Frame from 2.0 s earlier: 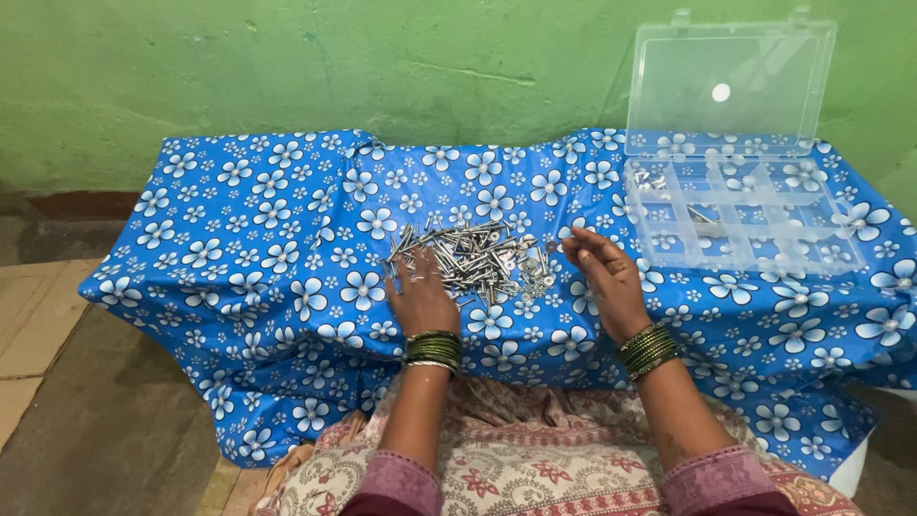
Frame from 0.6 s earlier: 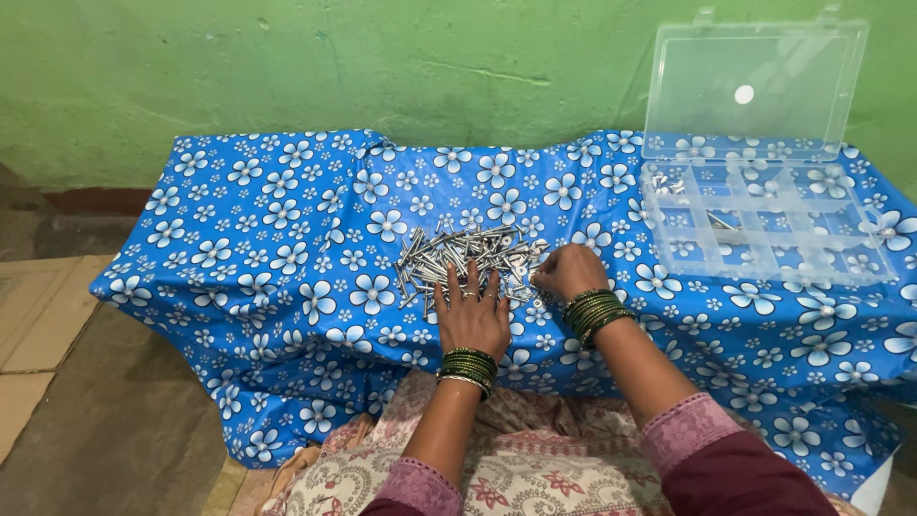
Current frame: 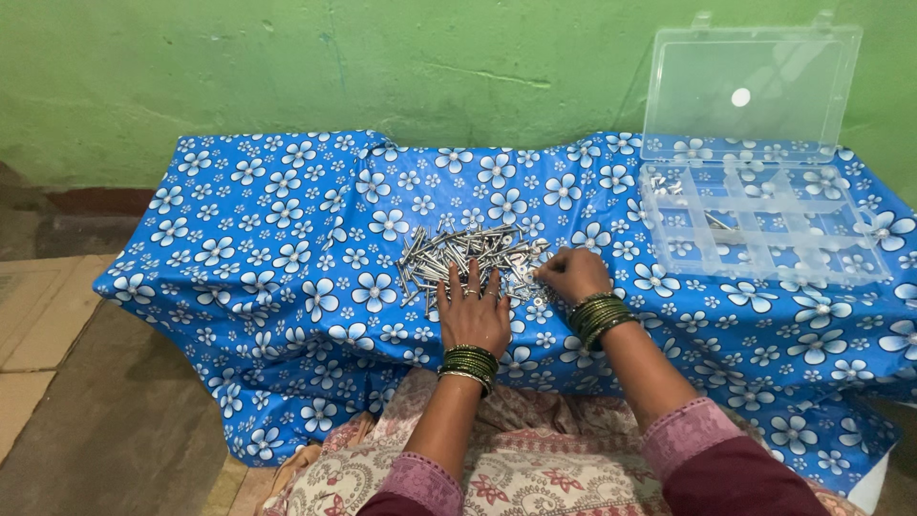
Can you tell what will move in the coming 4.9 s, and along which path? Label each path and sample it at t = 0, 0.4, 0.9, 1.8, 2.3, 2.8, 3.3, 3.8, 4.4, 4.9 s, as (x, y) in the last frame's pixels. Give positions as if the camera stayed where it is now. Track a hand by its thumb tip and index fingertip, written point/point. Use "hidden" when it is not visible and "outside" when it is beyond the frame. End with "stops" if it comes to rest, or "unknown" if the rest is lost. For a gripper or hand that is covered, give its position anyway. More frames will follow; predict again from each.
left hand: (504, 296)/(493, 269) (477, 262)/(493, 245) (466, 280)/(493, 260) (454, 280)/(506, 263) (455, 285)/(491, 262) (456, 282)/(495, 261) (453, 283)/(494, 261) (452, 282)/(494, 261) (455, 282)/(499, 261) (457, 279)/(502, 258)
right hand: (534, 274)/(548, 271) (539, 264)/(537, 259) (535, 275)/(532, 265) (517, 278)/(523, 270) (529, 276)/(520, 263) (523, 270)/(522, 255) (523, 272)/(528, 262) (530, 273)/(534, 266) (553, 243)/(553, 234) (568, 242)/(563, 240)

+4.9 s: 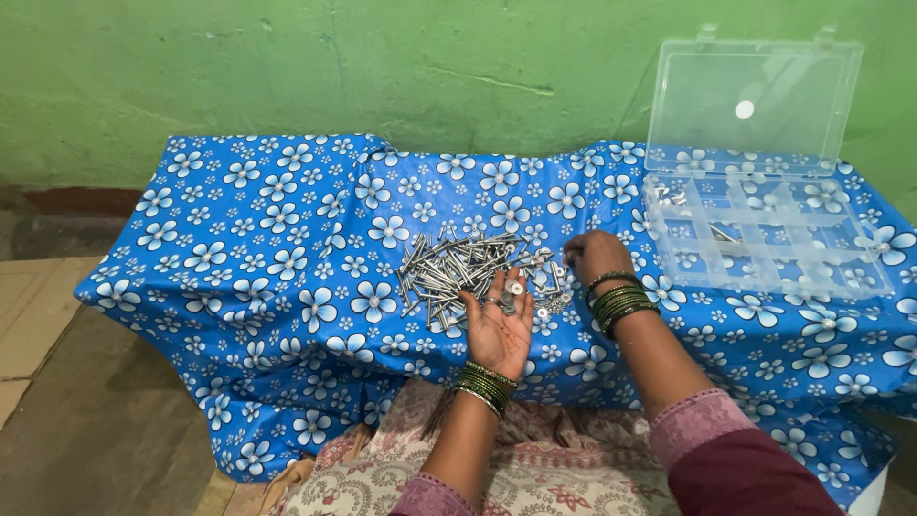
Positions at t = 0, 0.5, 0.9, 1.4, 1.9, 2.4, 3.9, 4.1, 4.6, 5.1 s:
right hand: (571, 254)/(566, 251) (552, 264)/(559, 258) (542, 259)/(540, 252) (538, 268)/(543, 258) (520, 278)/(523, 267) (554, 247)/(565, 244) (577, 288)/(579, 282) (568, 305)/(573, 295) (563, 287)/(571, 285) (554, 308)/(551, 299)

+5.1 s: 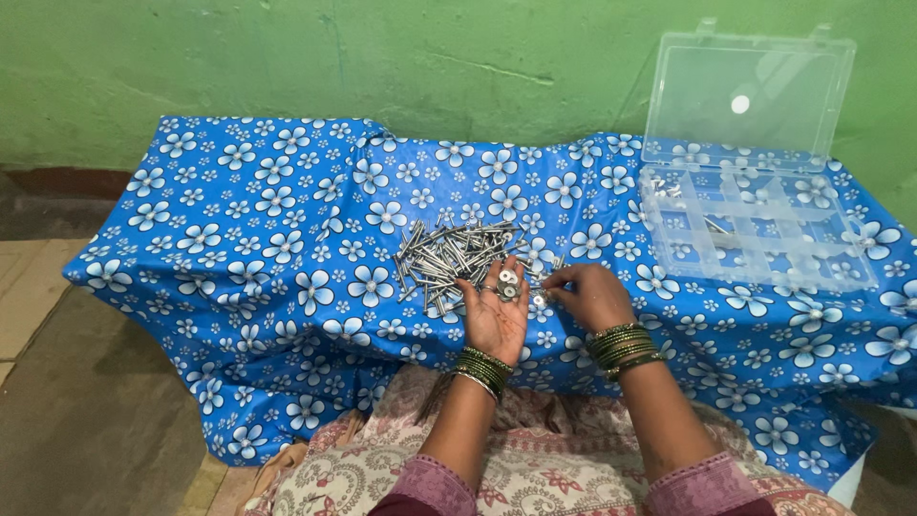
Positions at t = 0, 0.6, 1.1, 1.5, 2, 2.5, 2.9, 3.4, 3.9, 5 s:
right hand: (549, 296)/(546, 286) (541, 305)/(542, 298) (530, 271)/(526, 265) (540, 252)/(513, 231) (530, 241)/(519, 239) (505, 236)/(517, 210) (505, 237)/(511, 221) (525, 235)/(528, 228) (525, 281)/(519, 269) (546, 266)/(532, 257)

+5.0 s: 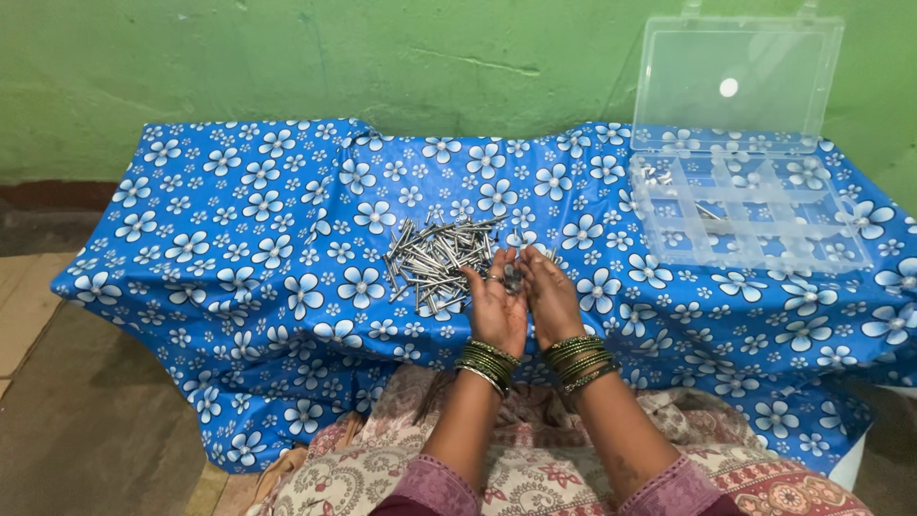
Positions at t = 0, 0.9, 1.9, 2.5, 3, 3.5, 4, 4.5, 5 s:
handful of metal washers: (513, 280) hidden (749, 174) (702, 171) (687, 172) stops
left hand: (457, 269)/(506, 249) (616, 281)/(601, 232) (530, 266)/(489, 237) (532, 264)/(501, 236) (538, 264)/(515, 239) (551, 270)/(541, 263) (500, 283)/(498, 270) (446, 282)/(436, 257) (448, 282)/(421, 251)
right hand: (538, 258)/(525, 249) (568, 277)/(552, 272) (771, 175)/(714, 179) (789, 151)/(728, 151) (680, 179)/(701, 171) (701, 162)/(708, 137) (550, 257)/(537, 242) (519, 274)/(514, 256) (486, 270)/(462, 253)

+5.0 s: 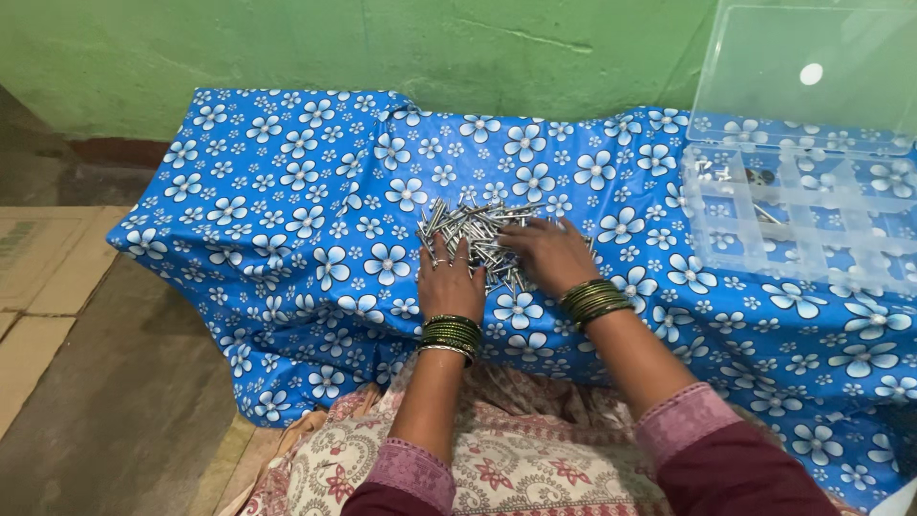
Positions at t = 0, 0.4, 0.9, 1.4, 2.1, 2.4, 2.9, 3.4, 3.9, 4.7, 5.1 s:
pile of silver screws: (481, 238) (497, 239) (495, 236) (495, 234) (508, 238) stops
small metal washer: hidden hidden hidden hidden (584, 231) (759, 153) (785, 157) (761, 179) hidden hidden hidden
small shiny metal washer: hidden hidden hidden hidden hidden hidden hidden hidden hidden (517, 212) (585, 201)
left hand: (483, 270)/(458, 236) (493, 272)/(489, 236) (497, 271)/(499, 235) (512, 278)/(536, 242) (501, 268)/(476, 224) (510, 277)/(520, 241) (505, 271)/(490, 231) (505, 269)/(485, 229) (506, 270)/(496, 233) stops
right hand: (524, 260)/(501, 241) (581, 235)/(570, 236) (530, 253)/(529, 243) (534, 257)/(539, 245) (587, 231)/(593, 228) (762, 157)/(770, 151) (789, 158)/(796, 152) (788, 157)/(788, 150) (567, 181)/(566, 172) (525, 215)/(527, 210) (586, 207)/(589, 201)

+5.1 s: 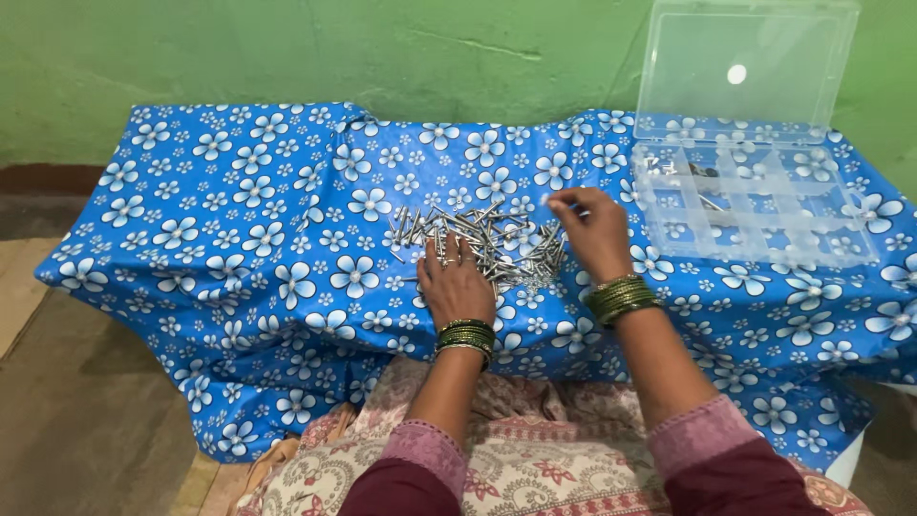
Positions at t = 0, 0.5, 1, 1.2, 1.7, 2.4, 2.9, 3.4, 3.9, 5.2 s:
small shiny metal washer: (549, 201) (650, 194) (692, 147) hidden hidden hidden hidden hidden hidden hidden
left hand: (472, 272)/(460, 239) (478, 272)/(464, 240) (478, 267)/(465, 237) (507, 263)/(477, 239) (473, 261)/(468, 231) (461, 272)/(463, 221) (465, 270)/(468, 229) (470, 267)/(476, 238) (476, 265)/(481, 243) (396, 248)/(380, 230)
right hand: (551, 206)/(552, 201) (657, 200)/(651, 200) (694, 149)/(695, 151) (690, 151)/(694, 148) (554, 257)/(555, 248) (553, 261)/(555, 252) (557, 265)/(554, 256) (603, 206)/(606, 196) (679, 143)/(682, 133) (502, 234)/(482, 217)

